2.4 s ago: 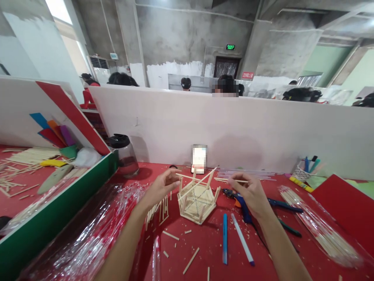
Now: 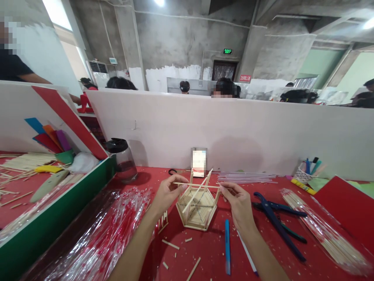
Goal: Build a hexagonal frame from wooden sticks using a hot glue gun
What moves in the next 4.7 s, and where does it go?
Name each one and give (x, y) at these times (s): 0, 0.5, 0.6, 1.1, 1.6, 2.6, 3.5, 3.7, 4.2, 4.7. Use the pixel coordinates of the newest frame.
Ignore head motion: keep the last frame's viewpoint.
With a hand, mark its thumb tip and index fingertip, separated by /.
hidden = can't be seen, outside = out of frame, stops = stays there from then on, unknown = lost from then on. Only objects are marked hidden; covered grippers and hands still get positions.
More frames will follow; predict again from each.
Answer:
hexagonal wooden stick frame: (197, 205) (197, 205) (197, 205) (197, 205) (197, 205) (197, 206) (193, 201) stops
left hand: (187, 185)/(187, 184) (189, 185)/(188, 185) (189, 185)/(188, 185) (189, 185)/(188, 183) (177, 182)/(178, 182) (185, 200)/(185, 206) (209, 199)/(211, 194) (215, 200)/(211, 184) (218, 201)/(210, 186) unknown

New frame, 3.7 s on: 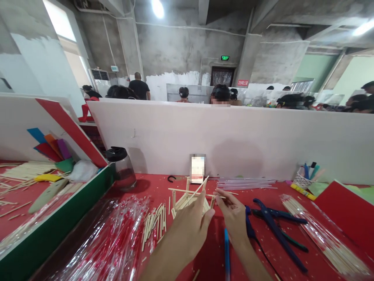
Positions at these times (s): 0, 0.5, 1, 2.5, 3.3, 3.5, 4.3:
right hand: (216, 196)/(216, 191) (217, 197)/(217, 192) (217, 198)/(217, 193) (216, 200)/(214, 199) stops

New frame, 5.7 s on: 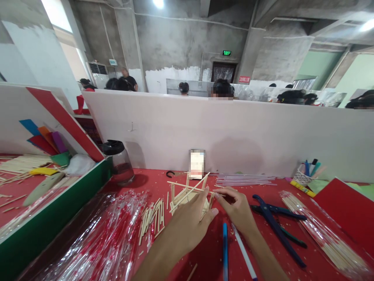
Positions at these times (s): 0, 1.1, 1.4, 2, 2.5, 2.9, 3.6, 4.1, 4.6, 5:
long wooden stick: (195, 188) (193, 188) (193, 188) (190, 182) (185, 184) (180, 186) (167, 178) (170, 180) (169, 182) (168, 183)
blue hot glue gun: (243, 199) (243, 199) (243, 199) (238, 205) (244, 183) (247, 180) (231, 192) (226, 191) (224, 192) (222, 193)
left hand: (215, 209)/(213, 192) (215, 207)/(211, 189) (214, 208)/(209, 188) (193, 186)/(195, 178) (192, 190)/(193, 190) (184, 186)/(187, 178) (168, 180)/(175, 174) (162, 187)/(177, 185) (170, 185)/(177, 186) (171, 182)/(176, 186)
right hand: (216, 193)/(212, 194) (223, 190)/(218, 188) (232, 200)/(233, 207) (241, 216)/(242, 210) (243, 195)/(253, 194) (248, 187)/(254, 191) (228, 193)/(223, 199) (223, 195)/(220, 201) (220, 196)/(218, 203) (219, 196)/(217, 205)

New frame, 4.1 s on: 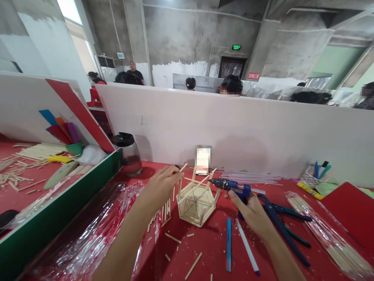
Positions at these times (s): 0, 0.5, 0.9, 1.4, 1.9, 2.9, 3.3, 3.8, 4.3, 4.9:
long wooden stick: (177, 174) (176, 175) (176, 177) (176, 177) (173, 173) (154, 180) (155, 180) (157, 180) (156, 180) (155, 164)
left hand: (170, 180)/(184, 179) (178, 178)/(184, 180) (179, 176)/(183, 180) (179, 176)/(183, 180) (175, 173)/(178, 172) (160, 178)/(157, 186) (151, 187)/(159, 180) (157, 181)/(160, 182) (155, 181)/(160, 180) (159, 165)/(161, 164)
right hand: (229, 191)/(225, 197) (227, 192)/(223, 199) (225, 192)/(223, 200) (224, 194)/(223, 203) (225, 193)/(223, 201) (225, 193)/(224, 204) (225, 192)/(230, 207) (224, 193)/(228, 206) (225, 192)/(226, 206) (232, 189)/(230, 201)

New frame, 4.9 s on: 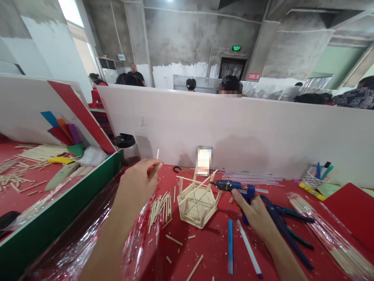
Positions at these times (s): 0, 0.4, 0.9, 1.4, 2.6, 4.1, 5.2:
long wooden stick: (155, 165) (159, 166) (160, 166) (160, 166) (175, 171) (206, 184) (202, 184)
blue hot glue gun: (238, 188) (255, 189) (253, 191) (254, 190) (252, 191) (235, 200) (235, 200)
left hand: (160, 166)/(162, 165) (161, 166)/(164, 165) (163, 167)/(166, 166) (162, 167)/(166, 165) (176, 170)/(180, 168) (177, 170)/(181, 166) (180, 176)/(179, 178)
right hand: (233, 190)/(231, 202) (250, 191)/(257, 206) (250, 193)/(261, 208) (250, 192)/(256, 208) (254, 202)/(257, 205) (234, 188)/(229, 189) (230, 190)/(227, 186)

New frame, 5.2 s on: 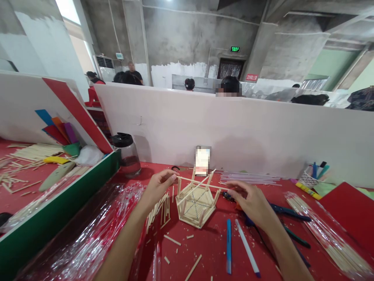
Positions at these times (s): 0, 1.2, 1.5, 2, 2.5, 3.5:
left hand: (179, 176)/(178, 178) (177, 178)/(176, 178) (178, 177)/(176, 180) (178, 177)/(178, 179) (178, 177)/(179, 176) (180, 188)/(179, 191)

